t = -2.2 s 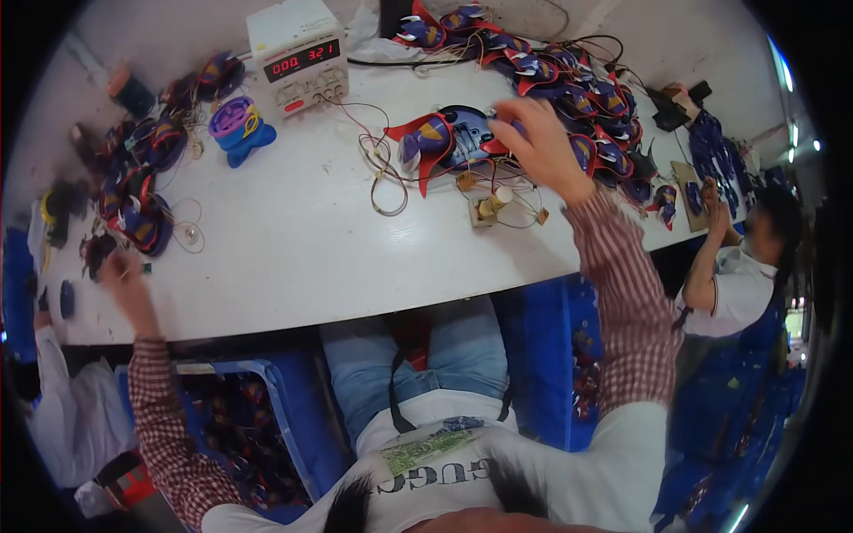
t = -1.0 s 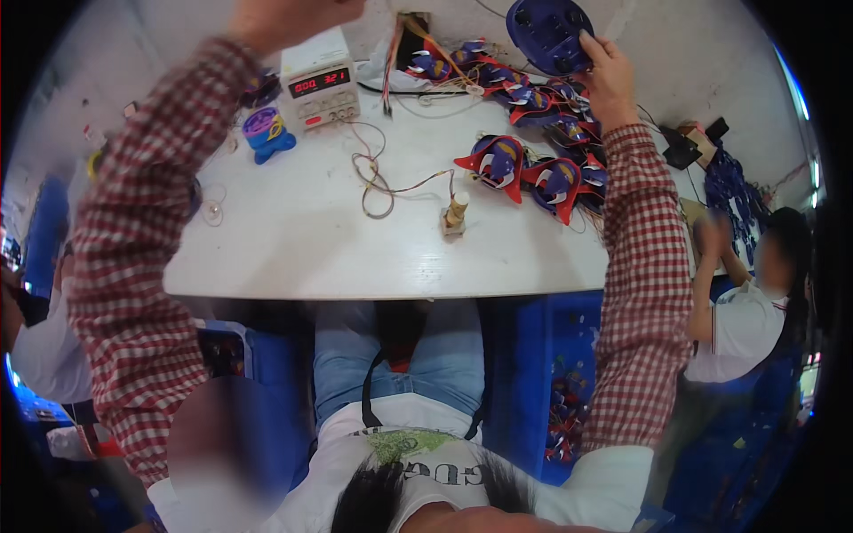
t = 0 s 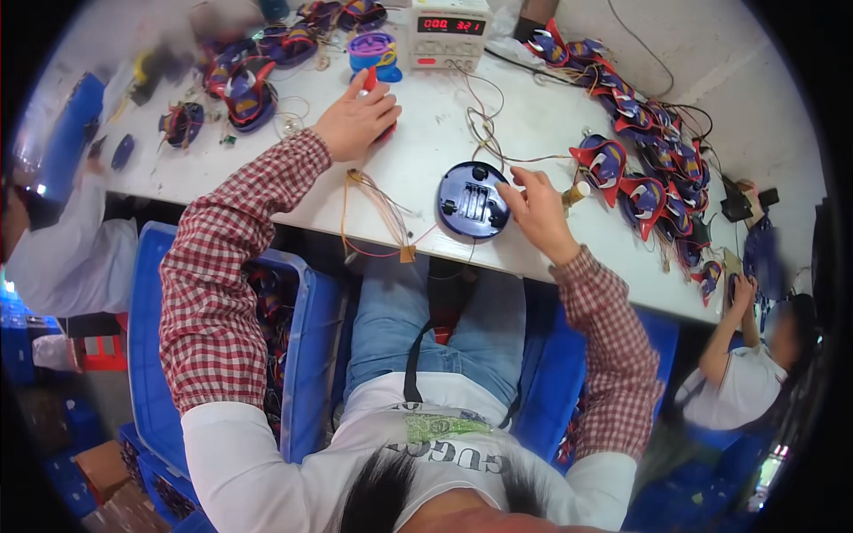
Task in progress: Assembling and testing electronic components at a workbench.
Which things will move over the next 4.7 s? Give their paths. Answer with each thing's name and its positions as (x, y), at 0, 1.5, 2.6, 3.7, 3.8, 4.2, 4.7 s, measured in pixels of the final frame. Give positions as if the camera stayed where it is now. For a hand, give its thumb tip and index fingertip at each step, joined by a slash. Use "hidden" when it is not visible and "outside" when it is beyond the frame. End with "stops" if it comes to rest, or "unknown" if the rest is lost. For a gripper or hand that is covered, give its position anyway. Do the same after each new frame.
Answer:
purple horned toy head with red collar: (378, 113) (362, 101) (366, 119) (367, 135) stops
round purple toy base: (473, 201) (473, 204) (488, 215) stops
wire harness with circuit boards and small speaker: (377, 213) (377, 213) (372, 205) (388, 228) (389, 225) (378, 226) (378, 226)
wooden-handled test probe with leads: (573, 196) (496, 196) (496, 209) stops
left hand: (376, 129)/(396, 112) (460, 167)/(449, 148) (366, 135)/(345, 116) (341, 205)/(350, 193) (343, 205)/(349, 194) (334, 203)/(343, 186) (407, 273)/(405, 268)
right hand: (509, 192)/(514, 176) (479, 204)/(485, 186) (418, 227)/(411, 212) (343, 298)/(339, 287) (340, 298)/(338, 291) (338, 298)/(340, 301) (354, 290)/(350, 281)

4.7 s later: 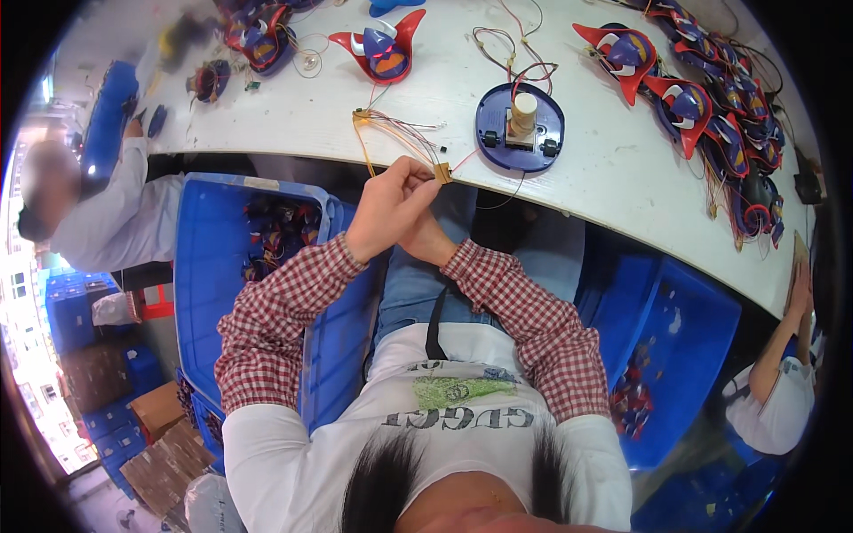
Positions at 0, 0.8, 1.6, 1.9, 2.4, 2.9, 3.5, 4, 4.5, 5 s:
purple horned toy head with red collar: (382, 53) (382, 53) (382, 53) (382, 53) (382, 53) (382, 53) (382, 53) (382, 53) (382, 53) (391, 37)
round purple toy base: (518, 128) (518, 128) (518, 128) (518, 128) (518, 128) (518, 128) (518, 128) (527, 109) (525, 117) (525, 117)
wire harness with circuit boards and small speaker: (403, 140) (375, 146) (341, 115) (336, 112) (334, 108) (331, 107) (325, 103) (325, 103) (325, 103) (318, 113)
wooden-handled test probe with leads: (522, 119) (522, 119) (522, 119) (522, 119) (522, 119) (522, 119) (522, 119) (524, 128) (595, 71) (570, 67)
left hand: (429, 187)/(427, 182) (376, 183)/(386, 166) (391, 143)/(398, 131) (390, 146)/(400, 136) (390, 147)/(400, 138) (387, 146)/(398, 136) (444, 148)/(428, 96) (530, 166)/(509, 77) (387, 60)/(347, 33) (394, 60)/(384, 32)
right hand: (380, 207)/(377, 198) (393, 217)/(389, 214) (427, 153)/(417, 133) (410, 155)/(398, 140) (408, 158)/(397, 146) (407, 156)/(395, 144) (510, 145)/(537, 108) (508, 125)/(519, 110) (595, 60)/(605, 52) (346, 108)/(337, 93)

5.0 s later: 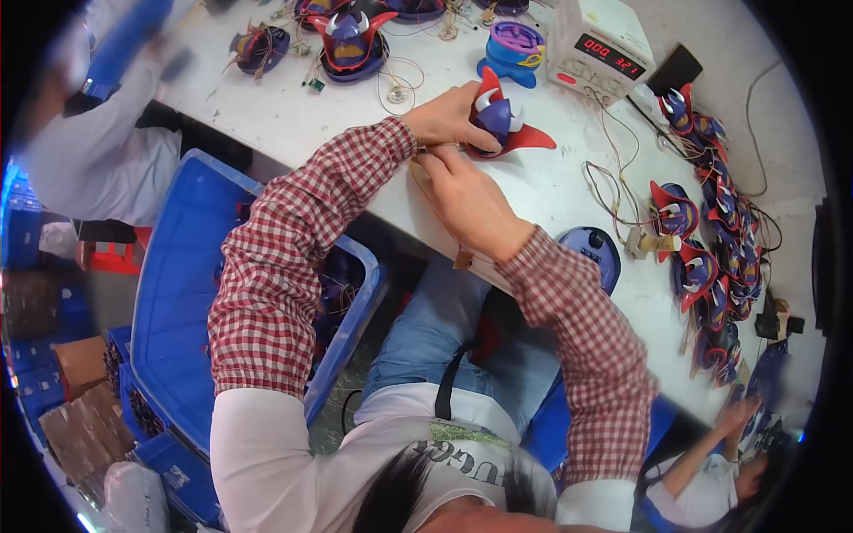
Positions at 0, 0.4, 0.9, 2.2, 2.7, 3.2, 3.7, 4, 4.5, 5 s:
purple horned toy head with red collar: (496, 120) (505, 116) (601, 224) (168, 61) (264, 58) stops
round purple toy base: (589, 257) (589, 257) (589, 257) (272, 80) hidden hidden hidden hidden hidden hidden
wire harness with circuit boards and small speaker: (440, 213) (471, 239) (570, 296) (265, 113) hidden hidden hidden hidden hidden hidden
purple horned toy head with red collar: (676, 213) (676, 213) (676, 213) (676, 213) (676, 213) (676, 213) (675, 205) (740, 173) (722, 112) (757, 92)
round purple toy base: hidden hidden hidden hidden hidden hidden (685, 185) (766, 201) (800, 266) (807, 299)
wire harness with circuit boards and small speaker: hidden hidden hidden hidden hidden hidden hidden (726, 257) (724, 209) hidden
left hand: (490, 147)/(482, 103) (502, 138)/(500, 108) (594, 236)/(591, 200) (263, 55)/(255, 61) (198, 80)/(192, 78) (684, 241)/(671, 185) (659, 224)/(680, 177) (727, 190)/(765, 143) (692, 110)/(737, 100) (727, 124)/(756, 98)
right hand: (431, 184)/(425, 161) (447, 183)/(442, 167) (620, 260)/(622, 252) (490, 234)/(488, 224) (498, 297)/(508, 282) (708, 218)/(704, 210) (684, 194)/(682, 186) (782, 223)/(778, 214) (811, 288)/(803, 286) (802, 316)/(795, 312)

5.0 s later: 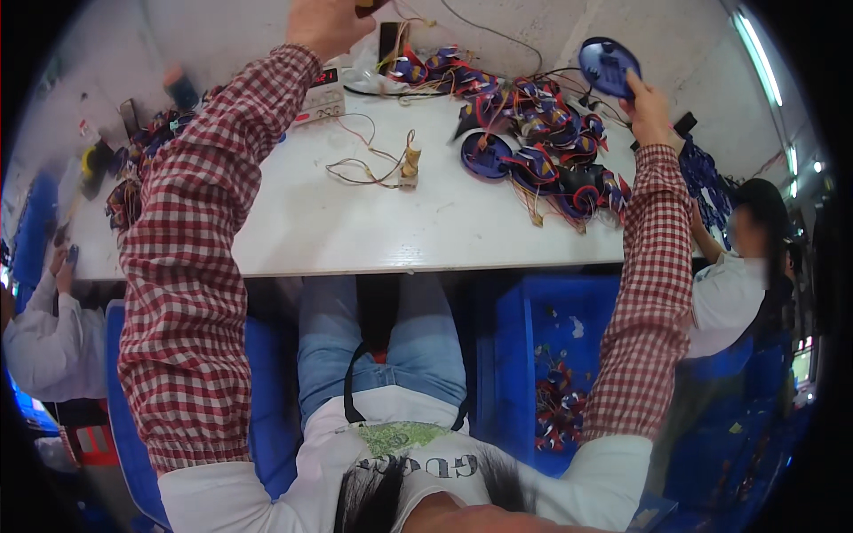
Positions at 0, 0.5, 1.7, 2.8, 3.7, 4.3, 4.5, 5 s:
wooden-handled test probe with leads: (409, 168) (409, 168) (409, 168) (367, 197) (368, 207) stops
purple horned toy head with red collar: (367, 7) (353, 14) (264, 181) (256, 189) stops
round purple toy base: (610, 67) (625, 78) (368, 210) stops
left hand: (366, 47)/(376, 9) (335, 41)/outside (263, 197)/(281, 170) (342, 201)/(340, 196) (287, 269)/(286, 263) (246, 247)/(241, 232) (247, 244)/(244, 237) (249, 239)/(246, 233)
right hand: (619, 80)/(616, 89) (646, 91)/(637, 93) (413, 233)/(416, 225) (367, 203)/(370, 189) (330, 253)/(320, 231) (284, 301)/(282, 289) (281, 321)/(284, 312) (226, 296)/(227, 305)

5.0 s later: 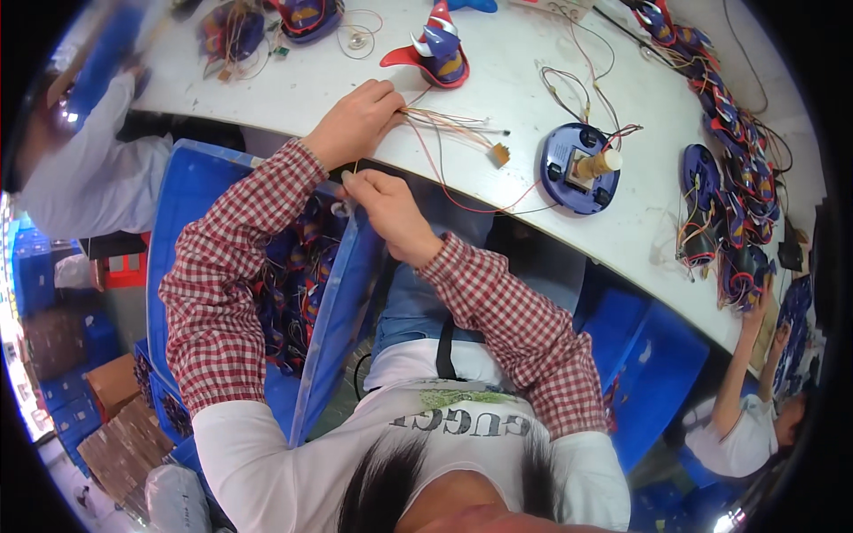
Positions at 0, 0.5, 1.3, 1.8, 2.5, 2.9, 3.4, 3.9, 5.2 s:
wooden-handled test probe with leads: (592, 165) (592, 165) (592, 165) (592, 165) (592, 165) (592, 165) (592, 165) (592, 165) (646, 153)
wire harness with circuit boards and small speaker: (453, 131) (444, 137) (414, 122) (453, 120) (420, 127) (423, 123) (421, 122) (424, 126) (438, 141)
left hand: (402, 113)/(402, 104) (399, 117)/(397, 109) (476, 171)/(501, 152) (451, 119)/(467, 98) (462, 161)/(467, 148) (462, 160)/(467, 148) (461, 162)/(467, 145) (462, 163)/(464, 148) (423, 110)/(395, 97)
right hand: (346, 179)/(341, 187) (394, 225)/(380, 229) (395, 209)/(385, 212) (450, 163)/(452, 155) (482, 172)/(479, 157) (482, 171)/(481, 160) (481, 171)/(480, 162) (477, 171)/(475, 161) (647, 139)/(654, 139)

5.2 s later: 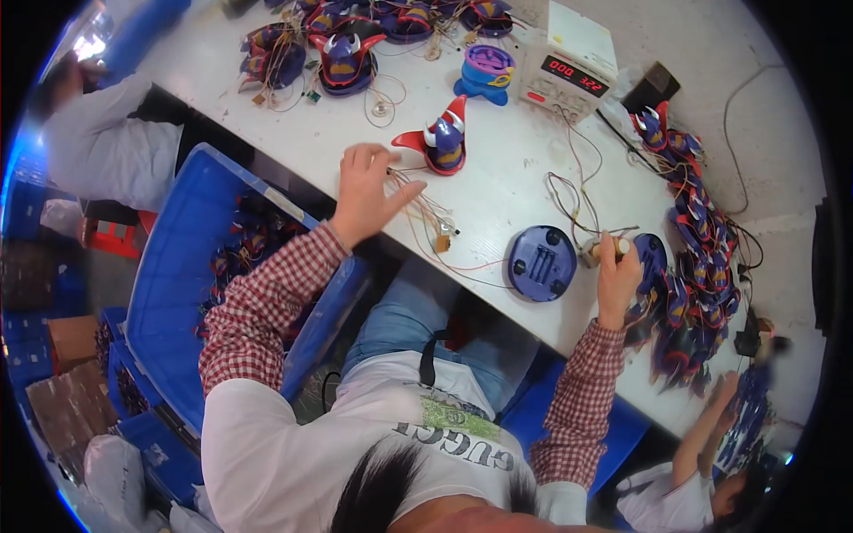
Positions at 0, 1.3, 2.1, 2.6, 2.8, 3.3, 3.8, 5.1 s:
purple horned toy head with red collar: (444, 141) (448, 129) (535, 244) (267, 117) (262, 99) (284, 55) (288, 62) (288, 62)
round purple toy base: (541, 263) (541, 263) (528, 273) (305, 145) (271, 129) (266, 74) hidden hidden
wire harness with circuit boards and small speaker: (426, 216) (472, 217) (511, 307) (336, 174) (295, 155) hidden hidden hidden
purple horned toy head with red collar: (634, 327) (634, 327) (634, 327) (634, 327) (634, 327) (634, 327) (631, 322) (613, 357)
left hand: (420, 188)/(400, 169) (426, 130)/(428, 136) (526, 268)/(527, 228) (290, 135)/(286, 120) (263, 114)/(264, 104) (254, 74)/(258, 60) (244, 99)/(240, 104) (608, 360)/(620, 345)
right hand: (606, 239)/(614, 238) (495, 201)/(497, 199) (561, 255)/(573, 243) (449, 223)/(456, 199) (466, 236)/(470, 219) (605, 341)/(624, 332) (622, 333)/(649, 333) (581, 384)/(602, 370)

